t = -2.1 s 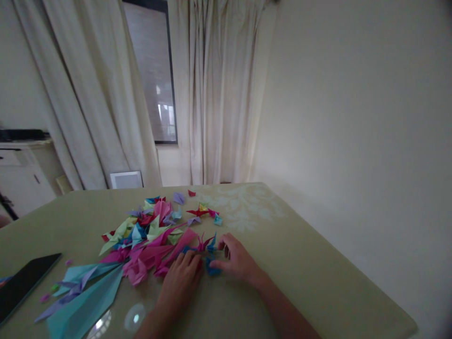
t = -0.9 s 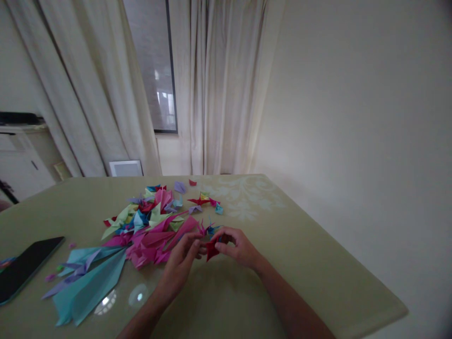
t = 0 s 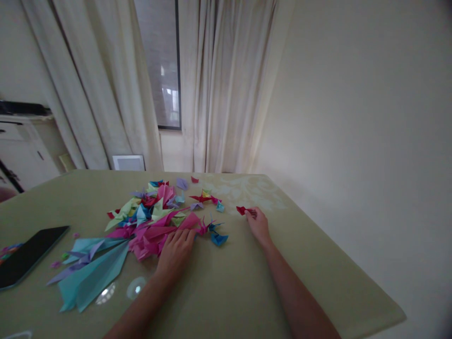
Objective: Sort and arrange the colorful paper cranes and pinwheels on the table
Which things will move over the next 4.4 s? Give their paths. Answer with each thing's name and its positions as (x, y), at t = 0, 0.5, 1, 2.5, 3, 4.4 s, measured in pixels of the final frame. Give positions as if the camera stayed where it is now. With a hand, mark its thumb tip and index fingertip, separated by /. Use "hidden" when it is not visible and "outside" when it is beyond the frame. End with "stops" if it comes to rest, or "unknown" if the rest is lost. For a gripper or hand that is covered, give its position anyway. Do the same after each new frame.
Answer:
blue paper boat: (219, 239) (218, 239) (244, 212) stops
blue paper boat: hidden hidden (201, 246) (235, 220) stops
blue paper crane: (213, 227) (213, 227) (213, 227) (213, 227) (241, 219) (271, 233)
magenta paper crane: (203, 228) (203, 228) (203, 228) (205, 239) (221, 247) (275, 261)
pink paper airplane: (189, 223) (189, 223) (189, 223) (189, 223) (189, 223) (204, 289)
left hand: (186, 242)/(196, 235) (194, 243)/(198, 243) (205, 246)/(205, 247) (195, 246)/(202, 242) (213, 260)/(219, 261) (179, 285)/(189, 266)
right hand: (245, 208)/(246, 211) (222, 238)/(224, 236) (248, 214)/(248, 217) (246, 215)/(243, 213) (244, 217)/(242, 217) (203, 254)/(205, 252)

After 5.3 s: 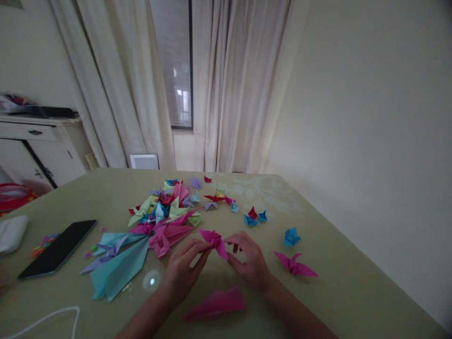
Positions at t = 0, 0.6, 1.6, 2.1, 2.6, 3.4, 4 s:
magenta paper crane: (214, 241) (250, 231) (301, 252) stops
wide pink paper airplane: (168, 238) (173, 232) (205, 279) (210, 301) (212, 296) stops
light pink paper crane: hidden hidden hidden hidden (237, 235) (264, 240) (284, 244)
small lavender origami: (210, 206) (210, 206) (210, 206) (210, 206) (210, 206) (231, 213) (235, 219)
light blue paper boat: (234, 208) (234, 208) (234, 208) (234, 208) (234, 208) (235, 208) (244, 216)
left hand: (205, 249)/(212, 246) (174, 242)/(186, 234) (191, 244)/(189, 246) (185, 247)/(188, 248) (208, 251)/(211, 245) (226, 216)/(230, 206) (229, 196)/(230, 196)
right hand: (219, 265)/(220, 256) (252, 238)/(249, 233) (221, 270)/(217, 262) (220, 287)/(217, 282) (241, 239)/(236, 237) (281, 217)/(282, 227) (241, 235)/(244, 242)

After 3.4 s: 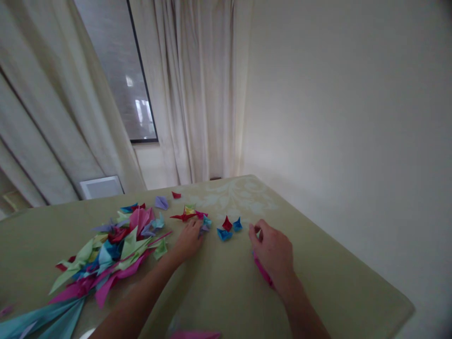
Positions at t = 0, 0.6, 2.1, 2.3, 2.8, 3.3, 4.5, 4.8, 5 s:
light pink paper crane: (238, 253) (258, 250) stops
light blue paper boat: (207, 223) (218, 230) stops
red paper crane: (183, 217) (177, 216) (280, 216) (280, 217) (275, 232) (262, 322) stops
small pink paper boat: (201, 215) (201, 215) (201, 215) (201, 215) (216, 223) (208, 227) stops
yellow paper boat: (189, 210) hidden hidden (196, 210) (217, 215) (199, 233) stops
pink paper pinwheel: (115, 277) (115, 277) (115, 277) (115, 277) (115, 277) (129, 263) (173, 283) (173, 278) (171, 276)
pale green paper pinwheel: (133, 247) (133, 247) (133, 247) (133, 247) (133, 247) (133, 247) (179, 258) (195, 245) (201, 244)
left hand: (198, 234)/(202, 221) (199, 211)/(201, 209) (197, 201)/(193, 198) (199, 198)/(199, 205) (212, 219)/(214, 219) (124, 273)/(131, 263) (159, 278)/(166, 271) (162, 278)/(163, 266) (161, 278)/(156, 255)
right hand: (251, 224)/(254, 235) (213, 256)/(217, 263) (276, 214)/(276, 216) (276, 215)/(275, 219) (271, 217)/(272, 222) (239, 231)/(242, 230) (189, 278)/(195, 275) (198, 265)/(204, 268) (202, 260)/(208, 261)

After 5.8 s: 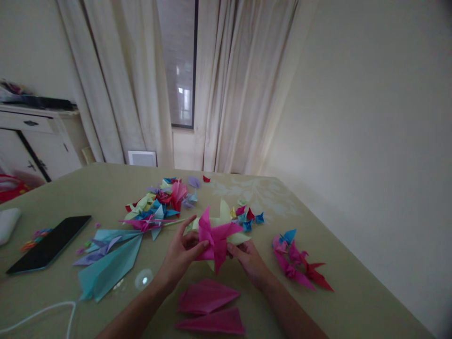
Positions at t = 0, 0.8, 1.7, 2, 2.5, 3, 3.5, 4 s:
pink paper pinwheel: (215, 237) (210, 233) (205, 231) (214, 242) (187, 226) (219, 242) (216, 257) (214, 245)
pale green paper pinwheel: (225, 222) (231, 222) (230, 223) (222, 217) (233, 222) (211, 220) (200, 227) (207, 225)
left hand: (210, 241)/(196, 217) (206, 240)/(194, 214) (199, 235)/(200, 227) (206, 239)/(205, 237) (196, 232)/(185, 232) (214, 253)/(222, 244) (212, 263)/(227, 254) (205, 239)/(207, 237)
right hand: (227, 244)/(226, 246) (227, 241)/(223, 238) (233, 235)/(228, 236) (226, 245)/(225, 253) (234, 235)/(232, 235) (223, 248)/(219, 251) (218, 252)/(213, 259) (233, 238)/(227, 242)

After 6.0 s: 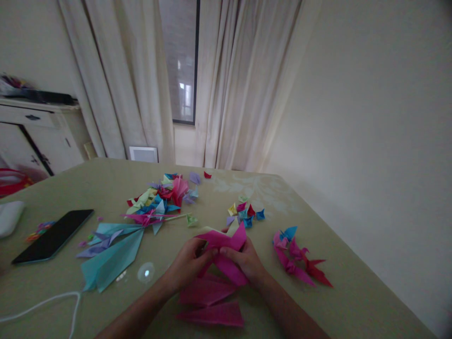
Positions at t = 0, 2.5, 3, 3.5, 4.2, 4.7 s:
pink paper pinwheel: (226, 248) hidden (155, 202) (173, 206) (165, 203) (164, 203)
pale green paper pinwheel: (227, 230) hidden (144, 189) (148, 192) (153, 196) (151, 198)
pink and green paper sticks: (174, 218) (179, 204) (206, 172) (198, 189) (189, 201) (185, 203)
right hand: (220, 249)/(223, 232) (190, 200)/(190, 201) (226, 174)/(223, 175) (218, 186)/(216, 187) (203, 203)/(202, 208) (199, 205)/(200, 210)

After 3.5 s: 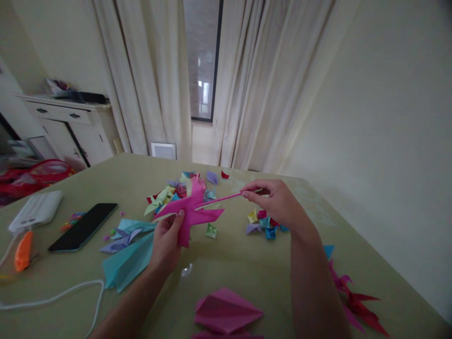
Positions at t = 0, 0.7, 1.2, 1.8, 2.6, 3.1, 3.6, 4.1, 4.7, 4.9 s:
pink paper pinwheel: (191, 210) (183, 205) (182, 206) (180, 206) (184, 207) (191, 212) (196, 220) (202, 227) (185, 215) (202, 226)
pale green paper pinwheel: (166, 193) (171, 197) (169, 199) (168, 199) (171, 201) (189, 212) (207, 222) (225, 233) (205, 216) (220, 233)
pink and green paper sticks: (222, 199) (212, 213) (206, 212) (204, 216) (202, 215) (211, 207) (212, 210) (206, 234) (209, 222) (224, 240)
left hand: (189, 211)/(185, 214) (182, 210)/(176, 205) (182, 210)/(175, 205) (178, 208)/(175, 208) (180, 209)/(178, 207) (190, 210)/(186, 214) unknown
right hand: (242, 192)/(239, 194) (225, 212)/(223, 218) (220, 212)/(221, 218) (219, 214)/(221, 220) (220, 210)/(227, 223) (228, 202)/(229, 207) (235, 210)/(230, 208) (235, 243)/(231, 245) (209, 238)/(209, 224) (220, 216)/(220, 210)

